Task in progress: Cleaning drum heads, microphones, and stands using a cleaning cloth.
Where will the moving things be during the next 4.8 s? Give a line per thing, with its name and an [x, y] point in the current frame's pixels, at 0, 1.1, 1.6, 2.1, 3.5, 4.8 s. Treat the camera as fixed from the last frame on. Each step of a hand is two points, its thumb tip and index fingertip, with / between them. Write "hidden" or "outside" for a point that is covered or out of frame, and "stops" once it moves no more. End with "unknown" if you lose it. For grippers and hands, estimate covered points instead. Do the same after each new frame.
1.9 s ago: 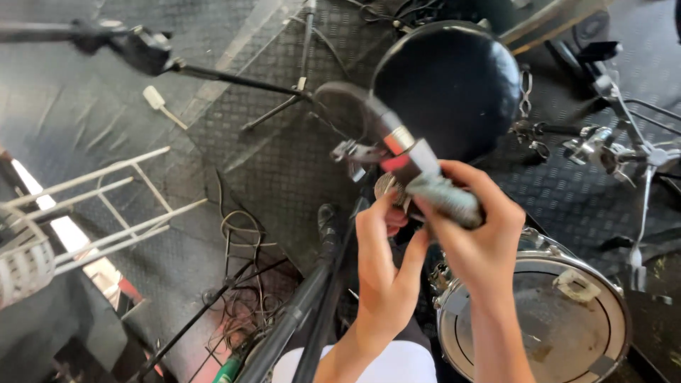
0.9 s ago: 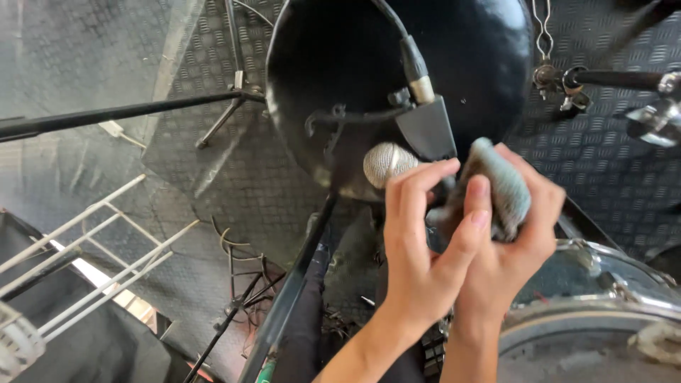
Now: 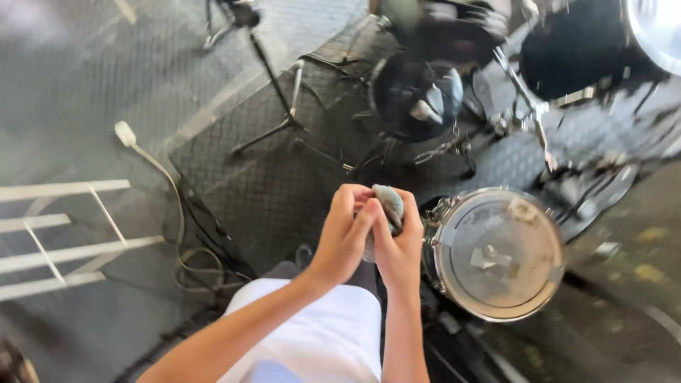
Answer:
blue-grey cleaning cloth: [387, 210] outside outside outside outside [380, 57]
left hand: [372, 204]/[373, 197] outside outside outside outside [392, 45]/[395, 47]
right hand: [374, 204]/[378, 194] outside outside outside outside [383, 56]/[388, 64]

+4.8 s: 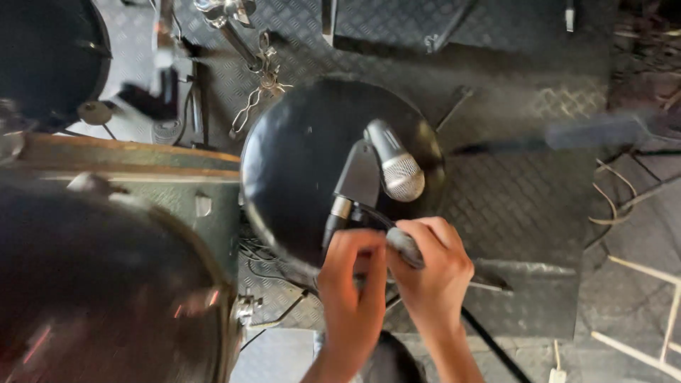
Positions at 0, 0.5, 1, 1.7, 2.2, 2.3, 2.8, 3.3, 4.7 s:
blue-grey cleaning cloth: [404, 247] outside hidden outside hidden hidden outside hidden hidden
drum microphone with rim clamp: [375, 168] outside outside outside outside outside outside outside outside
black microphone cable: [328, 239] outside outside outside outside outside outside hidden outside
left hand: [378, 249]/[380, 241] outside outside unknown
right hand: [391, 246]/[401, 225] outside unknown

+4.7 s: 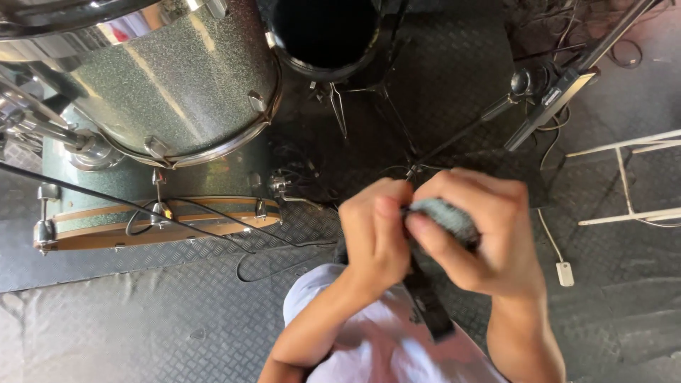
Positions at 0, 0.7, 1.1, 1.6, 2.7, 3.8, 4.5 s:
blue-grey cleaning cloth: [445, 220] [413, 221] [448, 215] [512, 226] outside outside [487, 265]
drum microphone with rim clamp: [420, 282] [383, 214] [310, 218] hidden outside hidden [383, 240]
black microphone cable: [405, 211] [387, 204] [338, 219] [471, 215] outside outside [414, 290]
left hand: [406, 201]/[415, 212] [369, 176]/[363, 220] [437, 194]/[433, 224] [427, 189]/[431, 217] outside outside [417, 316]/[425, 352]
right hand: [418, 227]/[427, 213] [372, 221]/[406, 205] [401, 204]/[430, 195] [514, 177]/[509, 194] outside outside [501, 230]/[490, 243]

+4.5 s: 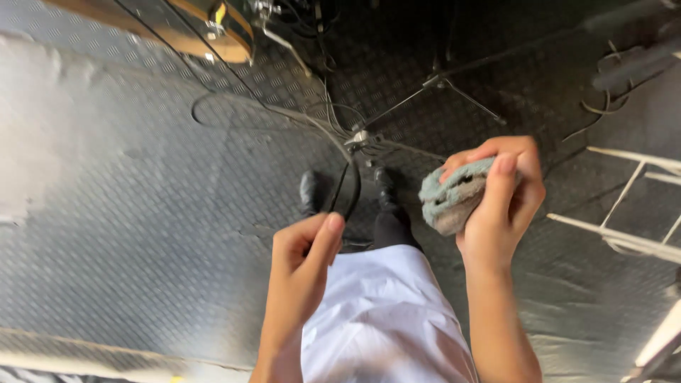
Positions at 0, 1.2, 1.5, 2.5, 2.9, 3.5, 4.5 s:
blue-grey cleaning cloth: [455, 194] [386, 119] [376, 107] [387, 116] [392, 119] [390, 119] [342, 208]
drum microphone with rim clamp: [360, 140] [360, 140] hidden hidden hidden hidden [280, 179]
black microphone cable: [349, 186] [353, 124] [349, 126] [360, 123] [359, 117] [352, 134] [303, 188]
left hand: [336, 217]/[325, 258] [375, 129]/[371, 118] [372, 125]/[362, 119] [380, 125]/[379, 116] [381, 121]/[383, 115] [381, 135]/[379, 129] [332, 219]/[339, 204]
right hand: [507, 154]/[476, 169] [382, 116]/[383, 111] [370, 117]/[368, 118] [389, 124]/[382, 112] [392, 117]/[387, 112] [386, 126]/[379, 116] [337, 209]/[330, 197]

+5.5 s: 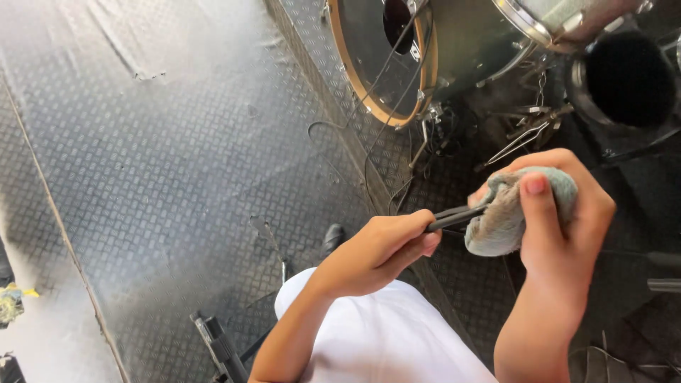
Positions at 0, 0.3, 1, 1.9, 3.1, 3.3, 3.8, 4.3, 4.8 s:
blue-grey cleaning cloth: [513, 211] [403, 212] [393, 240] [456, 209] [518, 319] [573, 346] [526, 304] [542, 287] [542, 292]
drum microphone with rim clamp: hidden hidden hidden hidden [469, 252] [512, 268] [509, 258] [457, 195] [419, 181]
black microphone cable: [452, 217] [353, 202] [344, 214] [406, 215] [506, 302] [537, 283] [525, 263] [465, 230] [425, 220]
left hand: [436, 249]/[425, 252] [354, 216]/[351, 219] [337, 145]/[329, 183] [425, 184]/[401, 210] [520, 284]/[487, 310] [555, 309]/[536, 338] [607, 359]/[554, 360] [593, 315]/[554, 283] [507, 255]/[492, 273]
right hand: [539, 171]/[506, 188] [396, 181]/[405, 181] [369, 250]/[375, 229] [432, 202]/[441, 192] [489, 315]/[497, 305] [529, 327]/[548, 320] [519, 293]/[484, 301] [554, 293]/[498, 294] [518, 285]/[510, 259]

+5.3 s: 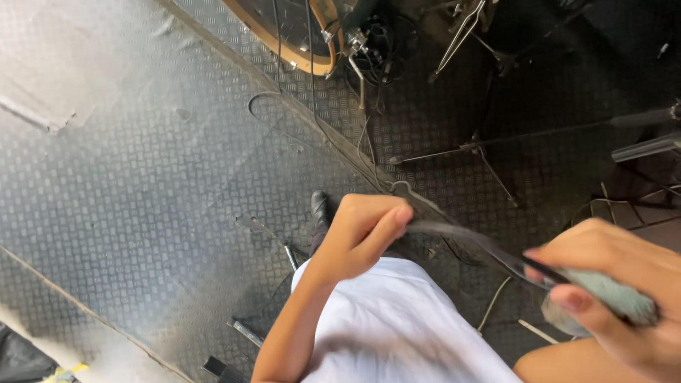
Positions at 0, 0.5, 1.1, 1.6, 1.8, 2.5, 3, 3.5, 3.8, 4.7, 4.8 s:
blue-grey cleaning cloth: [598, 300] [492, 285] [332, 258] [449, 249] [360, 265] [357, 209] [500, 195] [584, 90] [591, 51] outside outside
drum microphone with rim clamp: [321, 184] [311, 188] [198, 175] [335, 235] [288, 181] [304, 225] [378, 167] [524, 12] outside outside outside
black microphone cable: [468, 236] [411, 248] [280, 222] [370, 207] [316, 188] [324, 184] [447, 167] [578, 51] [601, 11] hidden hidden
left hand: [407, 215]/[398, 234] [373, 247]/[369, 237] [299, 225]/[287, 220] [289, 205]/[287, 220] [341, 236]/[330, 241] [325, 200]/[303, 190] [416, 171]/[413, 148] [554, 56]/outside outside outside outside
right hand: [562, 303]/[547, 277] [476, 285]/[467, 270] [302, 254]/[306, 213] [419, 205]/[443, 165] [337, 251]/[326, 184] [330, 196]/[333, 177] [451, 188]/[477, 138] [588, 55]/[576, 70] [614, 16]/[600, 29] outside outside

